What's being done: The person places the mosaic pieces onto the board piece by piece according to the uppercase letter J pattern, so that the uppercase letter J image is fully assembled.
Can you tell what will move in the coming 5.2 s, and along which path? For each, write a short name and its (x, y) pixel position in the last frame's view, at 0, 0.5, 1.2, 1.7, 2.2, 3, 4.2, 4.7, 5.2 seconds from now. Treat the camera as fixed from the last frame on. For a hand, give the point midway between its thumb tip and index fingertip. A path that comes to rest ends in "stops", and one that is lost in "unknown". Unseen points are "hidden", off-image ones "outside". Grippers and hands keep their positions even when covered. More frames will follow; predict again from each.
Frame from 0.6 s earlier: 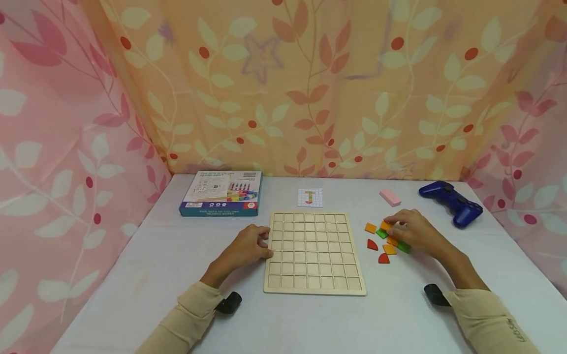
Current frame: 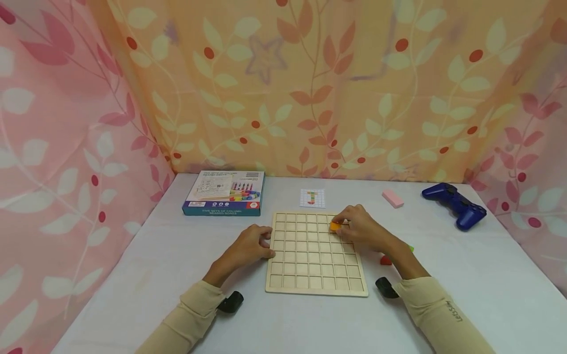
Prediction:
orange square tile: (335, 226) (307, 225) (301, 226) stops
orange square tile: (373, 229) (373, 229) (373, 229) (373, 229) (373, 229) (373, 230) (334, 227) (323, 227) (323, 228)
right hand: (335, 229) (304, 227) (299, 228) (314, 227) (357, 229) (372, 233) (333, 228) (322, 229) (322, 228)

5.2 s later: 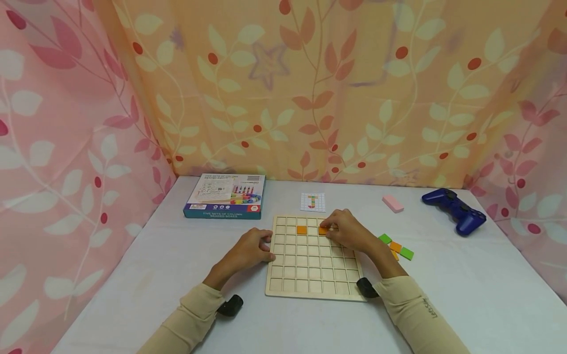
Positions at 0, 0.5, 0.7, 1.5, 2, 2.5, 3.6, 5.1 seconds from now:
green square tile: (385, 239) (385, 239) (385, 239) (385, 239) (386, 238) (387, 239) (354, 230) (312, 230)
right hand: (323, 232) (324, 232) (328, 232) (372, 237) (381, 241) (385, 243) (353, 231) (311, 232)

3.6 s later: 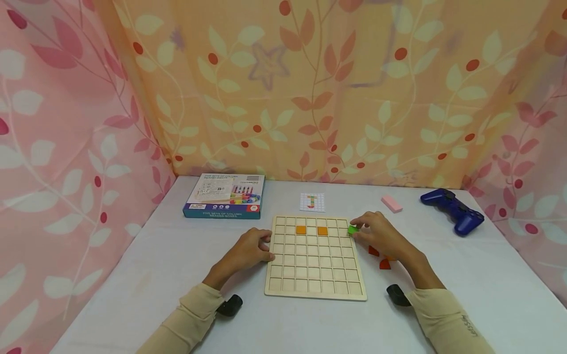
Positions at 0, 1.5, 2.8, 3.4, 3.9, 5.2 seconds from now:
green square tile: (353, 230) (311, 229) stops
orange square tile: (391, 256) (391, 256) hidden (390, 254) (392, 254) (335, 240)
right hand: (352, 231) (310, 232) (367, 244) (385, 257) (389, 257) (333, 242)

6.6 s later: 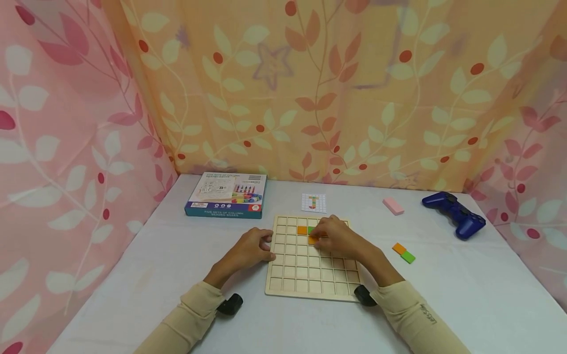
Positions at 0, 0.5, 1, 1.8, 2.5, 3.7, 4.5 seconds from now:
green square tile: (408, 257) (408, 257) (408, 256) (407, 255) (408, 254) (338, 244) (315, 248)
right hand: (311, 243) (336, 240) (375, 246) (407, 259) (409, 257) (338, 245) (313, 251)

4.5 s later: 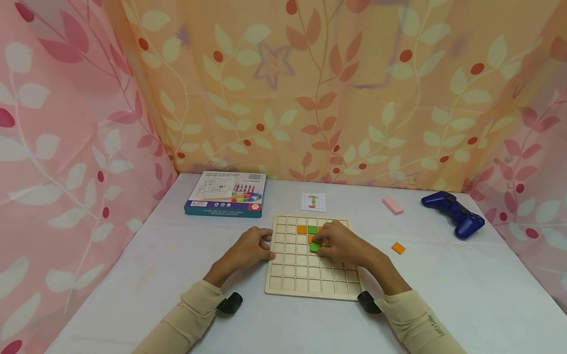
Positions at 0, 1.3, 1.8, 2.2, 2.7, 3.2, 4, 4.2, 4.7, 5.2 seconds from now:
orange square tile: (399, 248) (399, 248) (399, 248) (398, 247) (399, 248) (400, 249) (364, 248) (352, 247) (327, 253) (315, 258)
right hand: (313, 250) (348, 247) (382, 251) (395, 253) (399, 252) (400, 252) (364, 250) (351, 250) (327, 257) (312, 262)

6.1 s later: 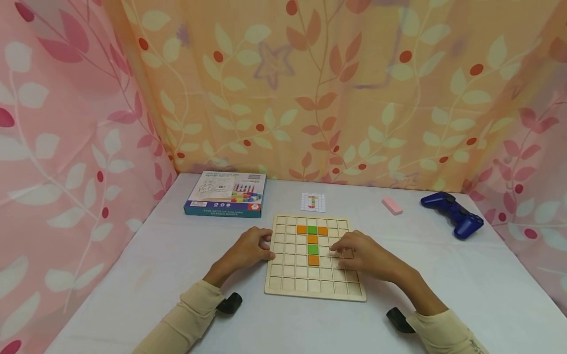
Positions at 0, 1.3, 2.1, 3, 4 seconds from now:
red quarter-circle tile: hidden (383, 264) (384, 265) (344, 265) (313, 271)
right hand: (334, 260) (379, 266) (380, 269) (340, 269) (309, 276)

